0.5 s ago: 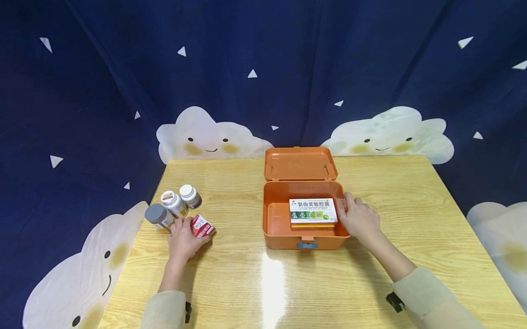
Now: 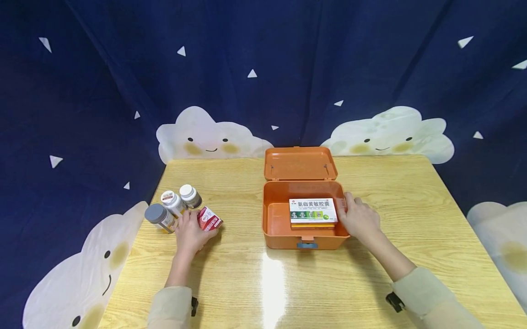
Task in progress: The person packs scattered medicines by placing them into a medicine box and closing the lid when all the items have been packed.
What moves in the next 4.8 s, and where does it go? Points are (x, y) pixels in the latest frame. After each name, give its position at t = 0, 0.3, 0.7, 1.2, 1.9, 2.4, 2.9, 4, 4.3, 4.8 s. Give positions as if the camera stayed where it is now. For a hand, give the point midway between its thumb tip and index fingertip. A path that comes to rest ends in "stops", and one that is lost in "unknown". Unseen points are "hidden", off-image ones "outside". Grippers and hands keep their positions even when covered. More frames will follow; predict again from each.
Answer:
red and white medicine carton: (207, 219) (211, 216) (216, 211) (227, 203) (244, 191) (260, 185) (276, 182) (308, 192) (313, 196) (320, 201)
left hand: (211, 221) (214, 217) (219, 211) (230, 204) (247, 191) (263, 186) (279, 183) (311, 194) (316, 197) (323, 203)

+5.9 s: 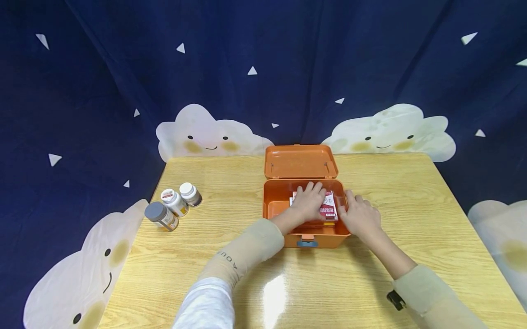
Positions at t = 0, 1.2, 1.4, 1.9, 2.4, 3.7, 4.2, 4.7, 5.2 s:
red and white medicine carton: (324, 206) (325, 206) (325, 206) (325, 206) (324, 206) (314, 206) stops
left hand: (328, 205) (328, 207) (327, 207) (327, 206) (327, 207) (307, 190) (283, 182) (257, 180) (224, 180)

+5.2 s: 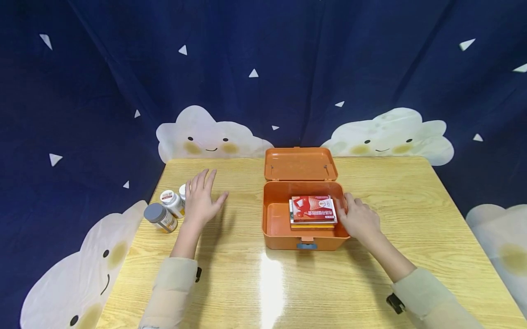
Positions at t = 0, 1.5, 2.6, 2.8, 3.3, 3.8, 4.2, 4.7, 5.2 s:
gray-capped medicine bottle: (161, 218) (161, 218) (161, 217) (161, 217) (161, 217) (161, 217) (164, 220) (174, 215) (185, 207)
left hand: (224, 181) (163, 202) (157, 211) (158, 210) (159, 209) (159, 210) (162, 212) (171, 208) (184, 199)

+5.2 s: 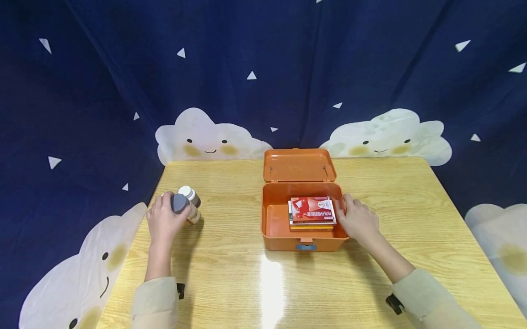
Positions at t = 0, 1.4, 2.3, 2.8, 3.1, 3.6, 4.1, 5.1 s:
gray-capped medicine bottle: (184, 208) (229, 185) (256, 176) (271, 179) (276, 183) (280, 190) (282, 196) (283, 199)
left hand: (184, 200) (230, 177) (259, 169) (276, 172) (281, 176) (285, 184) (288, 189) (287, 192)

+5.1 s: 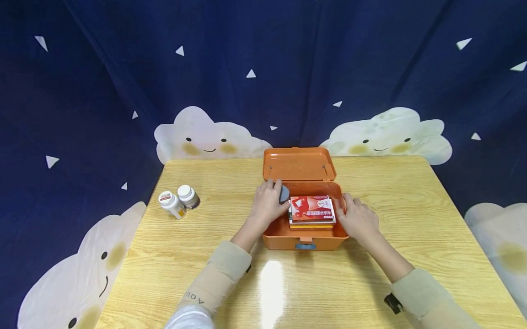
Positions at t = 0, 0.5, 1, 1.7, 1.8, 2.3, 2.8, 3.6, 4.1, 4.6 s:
left hand: (287, 191) (285, 194) (285, 195) (285, 196) (285, 196) (285, 188) (273, 182) (238, 178) (207, 180) (186, 187)

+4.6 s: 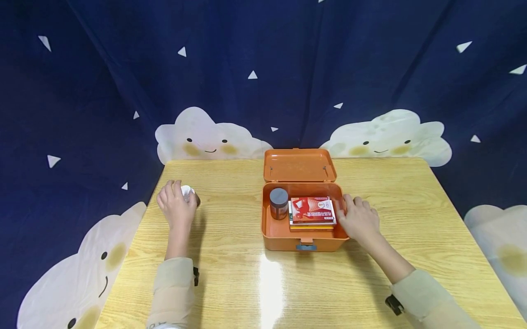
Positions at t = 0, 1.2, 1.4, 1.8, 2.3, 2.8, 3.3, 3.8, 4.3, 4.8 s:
white pill bottle with yellow label and printed cap: hidden (173, 203) (173, 203) (173, 203) (173, 204) (174, 207) (178, 208) (190, 202) (210, 192) (222, 187)
left hand: (187, 187) (173, 195) (173, 195) (172, 196) (172, 197) (173, 199) (176, 200) (189, 192) (211, 184) (222, 179)

